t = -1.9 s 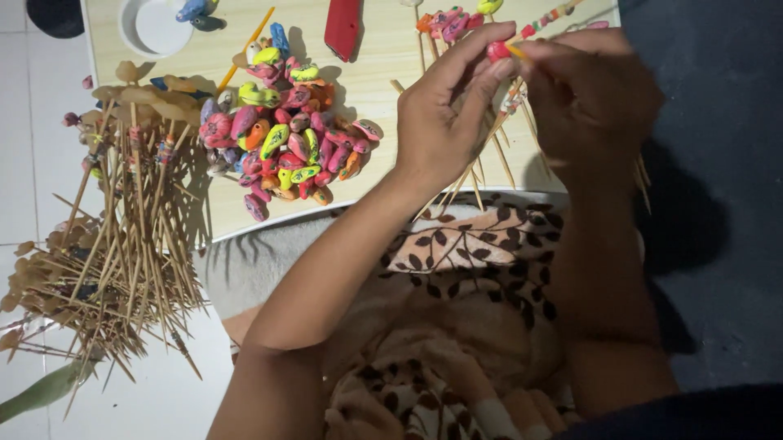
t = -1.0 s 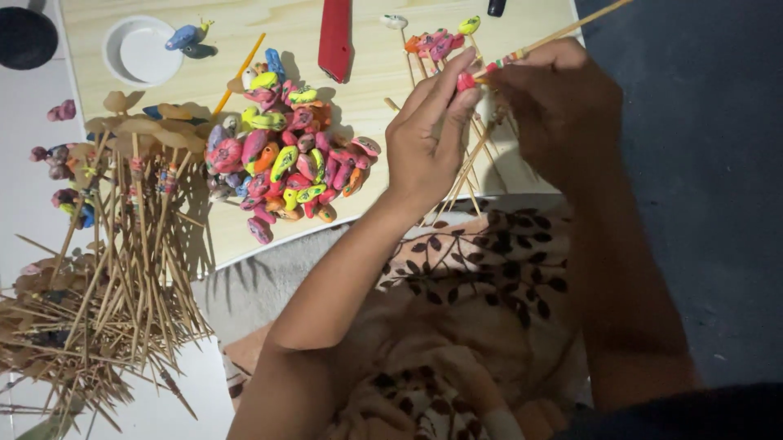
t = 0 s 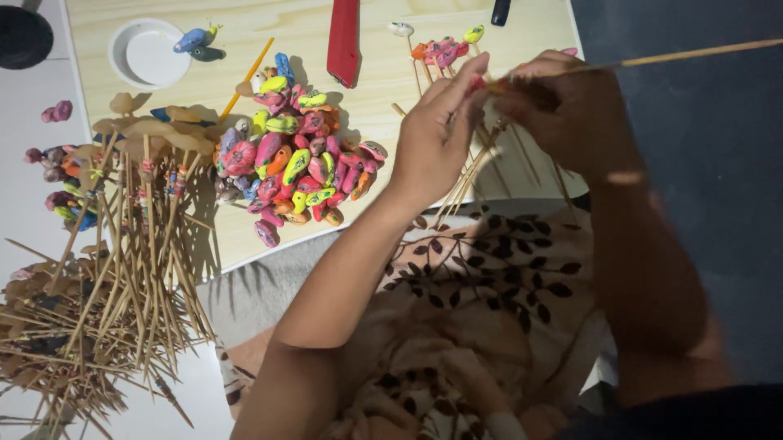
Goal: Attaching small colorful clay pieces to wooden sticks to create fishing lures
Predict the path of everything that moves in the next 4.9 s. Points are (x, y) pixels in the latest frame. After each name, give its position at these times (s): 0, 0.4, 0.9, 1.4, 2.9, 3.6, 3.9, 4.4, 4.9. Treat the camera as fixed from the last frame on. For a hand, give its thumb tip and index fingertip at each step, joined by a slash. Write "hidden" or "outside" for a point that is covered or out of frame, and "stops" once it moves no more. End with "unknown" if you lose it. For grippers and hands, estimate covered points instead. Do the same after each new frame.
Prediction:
small pink-red clay piece: (477, 84) (473, 75) (469, 89) (480, 100) (462, 101) (471, 109) (473, 128) (445, 107) (457, 112)
long beaded wooden stick: (642, 60) (636, 52) (616, 121) (598, 185) (611, 107) (608, 193) (588, 233) (539, 54) (578, 94)
short yellow pointed tool: (495, 87) (494, 81) (485, 95) (527, 94) (497, 93) hidden hidden hidden hidden
left hand: (471, 111)/(484, 56) (478, 98)/(482, 53) (472, 103)/(482, 65) (478, 109)/(504, 80) (458, 116)/(470, 85) (477, 123)/(491, 113) (480, 138)/(481, 124) (458, 120)/(461, 110) (466, 120)/(456, 120)
right hand: (499, 100)/(507, 86) (504, 79)/(514, 100) (491, 93)/(513, 103) (509, 103)/(520, 100) (499, 96)/(509, 94) (493, 96)/(504, 92) (496, 109)/(495, 107) (454, 142)/(473, 111) (464, 130)/(478, 122)

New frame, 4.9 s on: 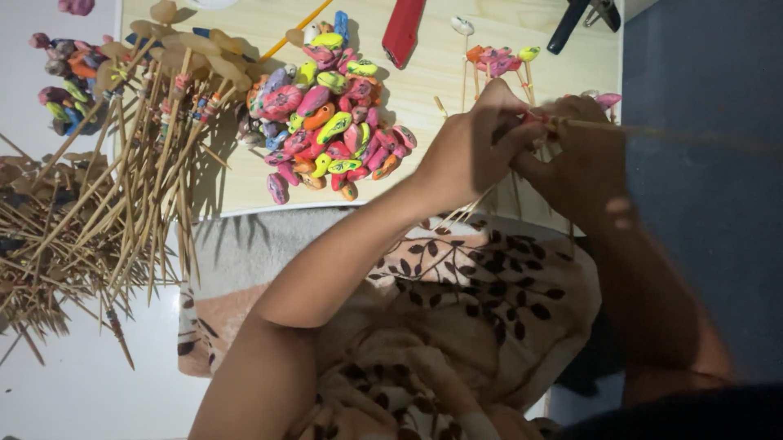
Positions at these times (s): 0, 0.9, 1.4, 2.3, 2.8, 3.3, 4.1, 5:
long beaded wooden stick: (648, 132) (669, 100) (684, 57) hidden hidden hidden hidden hidden
short yellow pointed tool: hidden (576, 143) (592, 141) (647, 120) (669, 108) (738, 156) (689, 216) (572, 245)
left hand: (537, 128)/(524, 125) (547, 128)/(510, 127) (553, 141)/(557, 104) (572, 167)/(588, 146) (583, 126)/(613, 102) outside (331, 72)/(323, 41) (499, 264)/(486, 238)
right hand: (518, 139)/(534, 135) (524, 137)/(567, 140) (560, 157)/(551, 110) (602, 160)/(589, 157) (633, 147)/(623, 141) (708, 171)/(702, 158) (672, 203)/(667, 207) (491, 248)/(493, 240)

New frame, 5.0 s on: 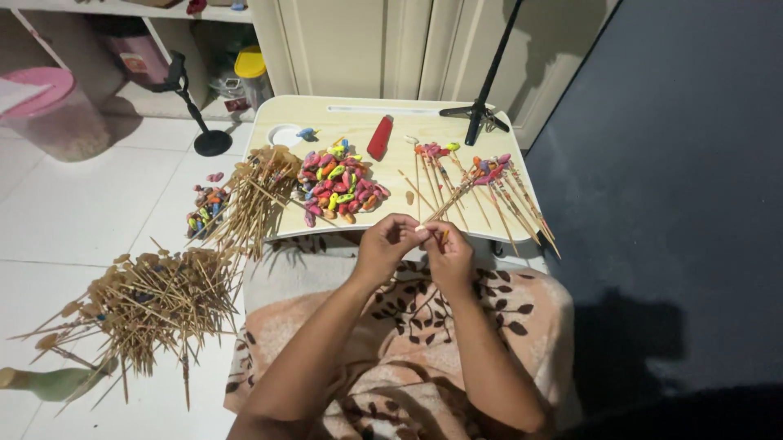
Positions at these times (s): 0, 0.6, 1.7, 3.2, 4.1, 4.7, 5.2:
short yellow pointed tool: (467, 212) (431, 234) hidden hidden (436, 241) hidden hidden
left hand: (427, 237)/(418, 225) (418, 247)/(410, 230) (409, 236)/(410, 227) stops
right hand: (424, 232)/(423, 226) (420, 237)/(416, 235) (412, 241)/(425, 235) (404, 245)/(407, 232) (412, 238)/(415, 227) stops

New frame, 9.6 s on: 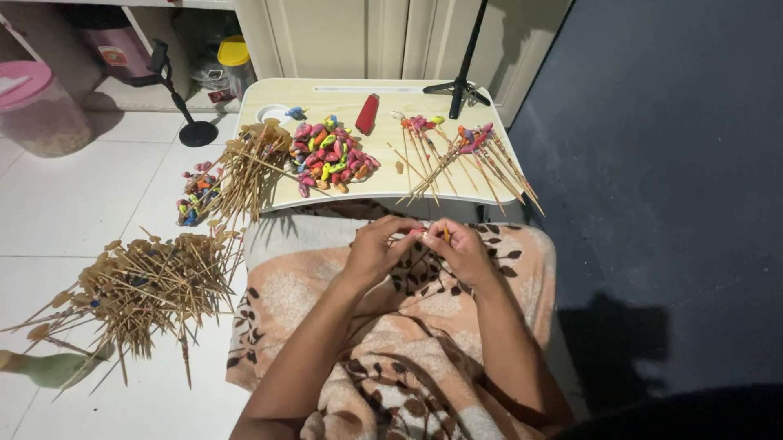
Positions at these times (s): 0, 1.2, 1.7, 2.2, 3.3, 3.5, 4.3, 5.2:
right hand: (425, 240)/(427, 239) (429, 224)/(425, 226) (429, 222)/(427, 223) (430, 221)/(427, 224) (428, 221)/(427, 215) (428, 224)/(427, 218) stops

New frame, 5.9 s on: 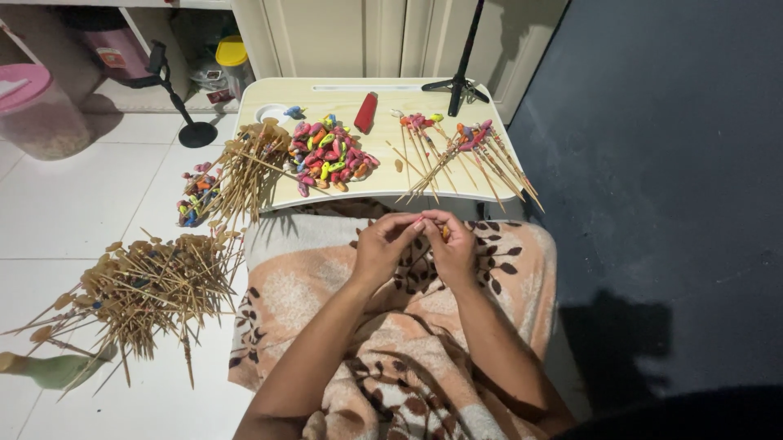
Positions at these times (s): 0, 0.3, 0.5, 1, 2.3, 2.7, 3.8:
left hand: (421, 228)/(419, 218) (420, 228)/(418, 220) (421, 226)/(418, 217) (417, 224)/(413, 214) (422, 227)/(410, 204) (423, 230)/(409, 203) (421, 228)/(420, 213)

